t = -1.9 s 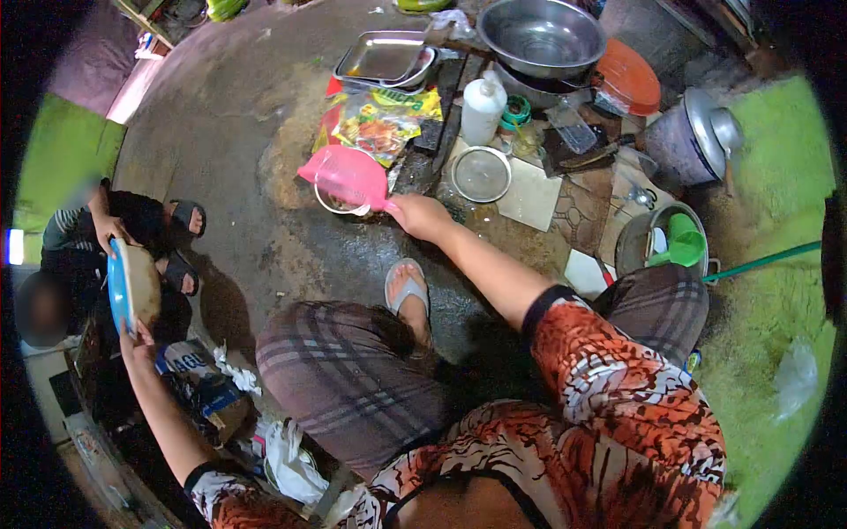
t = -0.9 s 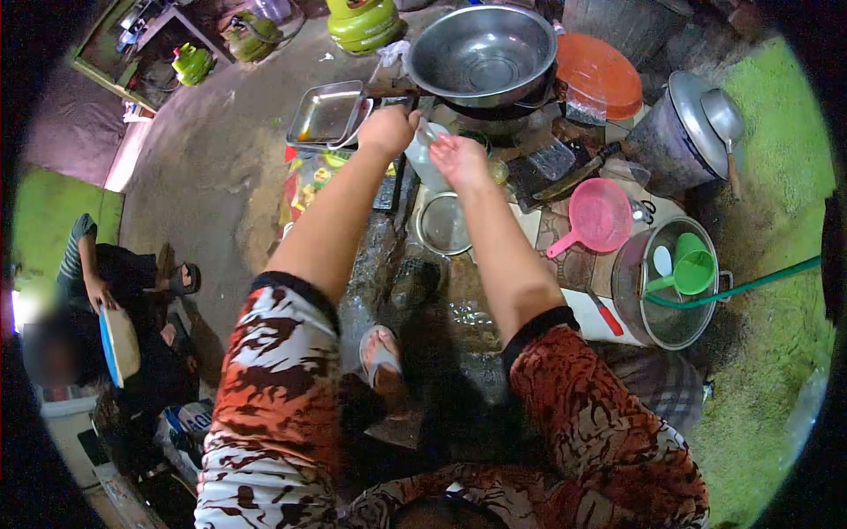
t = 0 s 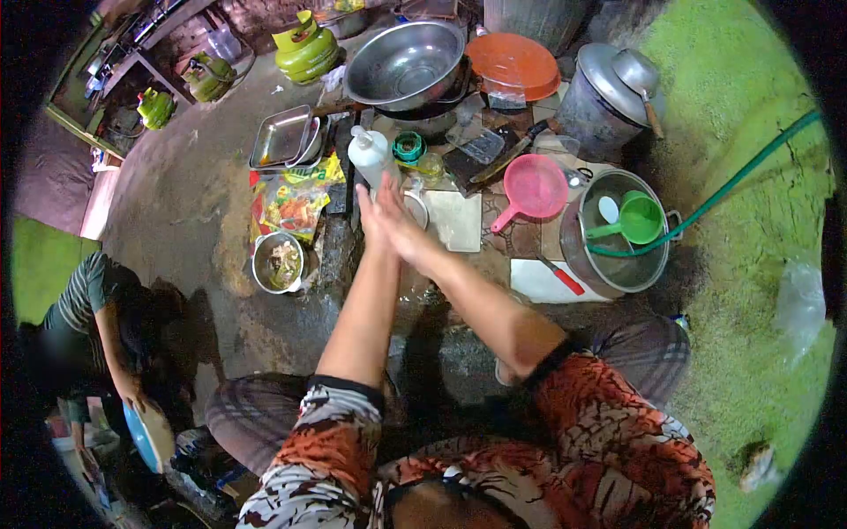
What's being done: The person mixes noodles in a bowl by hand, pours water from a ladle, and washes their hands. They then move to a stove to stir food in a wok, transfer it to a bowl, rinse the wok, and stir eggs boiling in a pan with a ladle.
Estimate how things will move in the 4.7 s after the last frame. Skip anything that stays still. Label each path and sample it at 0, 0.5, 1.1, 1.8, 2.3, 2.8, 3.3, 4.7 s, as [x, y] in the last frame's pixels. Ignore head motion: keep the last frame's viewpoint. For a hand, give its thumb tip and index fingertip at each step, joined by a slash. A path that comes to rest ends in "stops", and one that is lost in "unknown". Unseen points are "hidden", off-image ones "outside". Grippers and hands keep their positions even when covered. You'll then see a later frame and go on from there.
green plastic water dipper: [639, 220] [639, 220] [639, 220] [639, 220] [639, 220] [639, 220] [634, 230] [614, 168]
left hand: [374, 191]/[397, 179] [422, 218]/[445, 217] [364, 161]/[368, 174] [381, 161]/[408, 157] [410, 188]/[436, 191] [473, 203]/[492, 211] [490, 273]/[493, 274] [577, 211]/[585, 217]
right hand: [384, 198]/[381, 187] [417, 212]/[408, 213] [389, 207]/[384, 204] [391, 171]/[390, 161] [405, 228]/[403, 218] [457, 236]/[459, 221] [654, 233]/[654, 235] [605, 189]/[600, 185]

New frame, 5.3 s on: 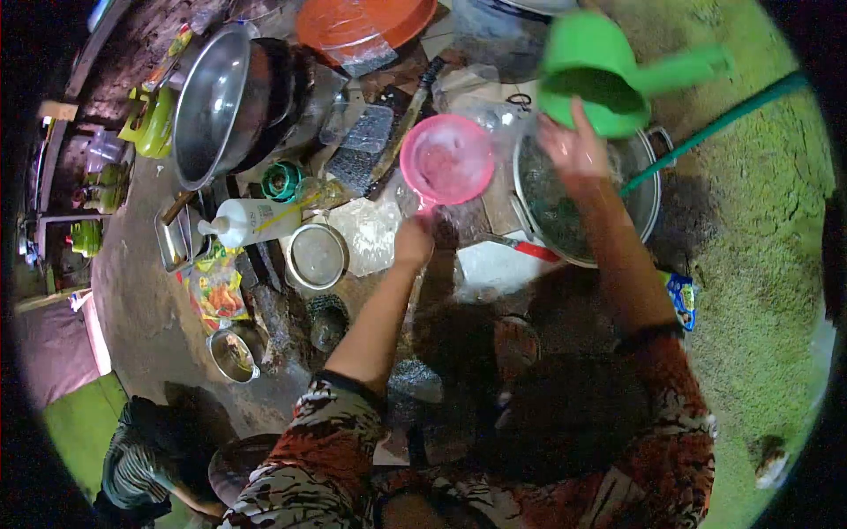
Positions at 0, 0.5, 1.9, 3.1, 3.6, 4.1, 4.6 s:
pink plastic strainer: [446, 161] [440, 160] [293, 272] hidden hidden hidden hidden
green plastic water dipper: [596, 75] [614, 174] [614, 174] hidden hidden hidden hidden
left hand: [433, 227]/[426, 227] [453, 194]/[459, 197] outside unknown
right hand: [570, 114]/[551, 109] [567, 170]/[553, 172] [811, 254]/[797, 220] unknown

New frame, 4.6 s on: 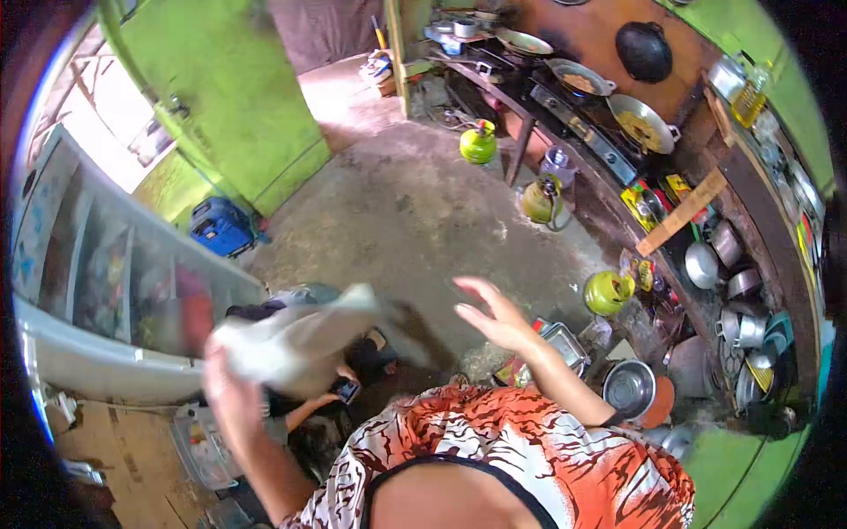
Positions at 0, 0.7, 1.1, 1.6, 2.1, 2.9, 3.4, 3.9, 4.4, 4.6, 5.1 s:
pale grey cloth: [294, 341] [502, 134] [522, 100] [519, 80] [537, 58] [554, 72] [549, 67] [549, 77] [547, 72] stops
metal spatula with wooden handle: hidden hidden [515, 44] [515, 44] [515, 44] [522, 27] [560, 60] [579, 71] [596, 83] [586, 78] [558, 51]
left hand: [210, 351]/[224, 336] [483, 137]/[487, 147] [517, 94]/[519, 104] [495, 98]/[496, 104] [533, 61]/[536, 70] [549, 71]/[551, 80] [550, 65]/[551, 73] [549, 74]/[550, 78] [549, 69]/[548, 74] stops
right hand: [464, 319]/[465, 292] [492, 148]/[488, 148] [531, 101]/[525, 106] [526, 66]/[521, 70] [543, 57]/[547, 58] [530, 32]/[524, 33] [563, 63]/[567, 62] [579, 79]/[584, 78] [592, 92]/[598, 95] [585, 84]/[590, 86] [558, 54]/[562, 53]

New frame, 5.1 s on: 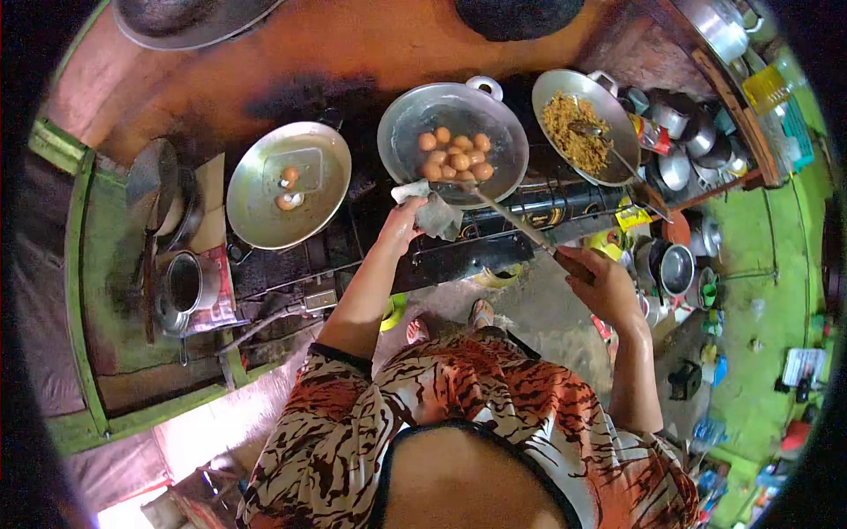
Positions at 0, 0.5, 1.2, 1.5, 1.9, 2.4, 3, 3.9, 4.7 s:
pale grey cloth: [431, 212] [433, 209] [435, 213] [406, 242] [284, 264] [283, 247] [278, 259] [390, 348] [658, 365]
metal spatula with wooden handle: [519, 225] [491, 202] [511, 193] [495, 194] [518, 179] [479, 192] [474, 183] hidden hidden
large wok with black handles: [288, 185] [288, 185] [288, 185] [288, 185] [287, 185] [289, 183] [279, 187] [433, 218] [671, 325]
clear plastic tray: [298, 172] [298, 172] [298, 172] [298, 172] [298, 172] [293, 170] [284, 171] [455, 201] [676, 328]
brown eggshell: [288, 176] [288, 176] [288, 176] [288, 176] [288, 176] [287, 176] [276, 175] [449, 206] [681, 330]
brown and white eggshells: [288, 200] [288, 200] [288, 200] [288, 200] [288, 200] [289, 201] [279, 201] [425, 238] [669, 335]
left hand: [424, 199]/[426, 196] [429, 201]/[430, 199] [429, 200]/[427, 199] [383, 245]/[394, 232] [260, 267]/[280, 251] [272, 233]/[280, 230] [271, 243]/[272, 238] [397, 331]/[390, 312] [668, 357]/[665, 351]
right hand: [572, 270]/[563, 247] [526, 238]/[524, 227] [531, 211]/[529, 208] [525, 212]/[521, 211] [543, 229]/[544, 212] [506, 240]/[506, 231] [501, 239]/[503, 230] [569, 341]/[577, 329] [645, 443]/[639, 444]

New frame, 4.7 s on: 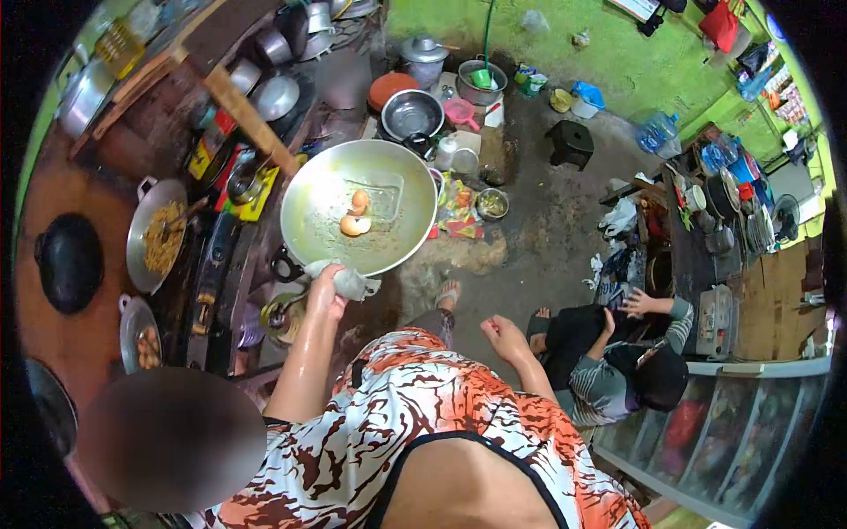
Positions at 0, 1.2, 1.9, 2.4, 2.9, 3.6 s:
pale grey cloth: [345, 280] [557, 134] [602, 83] [615, 89] [598, 93] [598, 114]
large wok with black handles: [359, 208] [570, 104] [616, 73] [623, 78] [605, 86] [601, 94]
clear plastic tray: [371, 198] [572, 107] [624, 70] [620, 78] [601, 77] [598, 82]
brown eggshell: [360, 201] [566, 105] [621, 69] [622, 76] hidden hidden
brown and white eggshells: [355, 225] [557, 116] [608, 81] hidden hidden hidden
left hand: [339, 264]/[340, 258] [560, 123]/[553, 129] [603, 77]/[602, 81] [614, 83]/[614, 86] [598, 88]/[596, 92] [599, 109]/[597, 116]
right hand: [486, 325]/[490, 327] [608, 95]/[607, 95] [635, 77]/[633, 74] [628, 82]/[626, 83] [608, 80]/[608, 81] [606, 85]/[608, 85]

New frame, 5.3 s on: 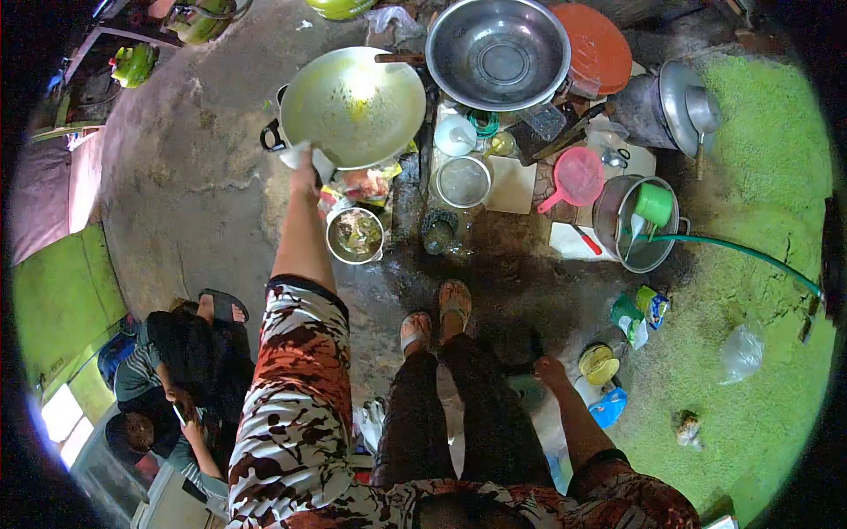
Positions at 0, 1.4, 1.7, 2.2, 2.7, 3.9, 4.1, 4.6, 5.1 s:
pale grey cloth: [308, 160] [226, 478] [131, 431] [58, 338] [38, 206] hidden hidden hidden hidden
left hand: [305, 147]/[315, 150] [207, 471]/[211, 460] [121, 420]/[125, 408] [50, 332]/[56, 318] [40, 203]/[47, 204] unknown
right hand: [530, 369]/[529, 370] [623, 351]/[629, 346] [455, 336]/[467, 330] [206, 338]/[232, 342] [149, 146]/[160, 151] unknown

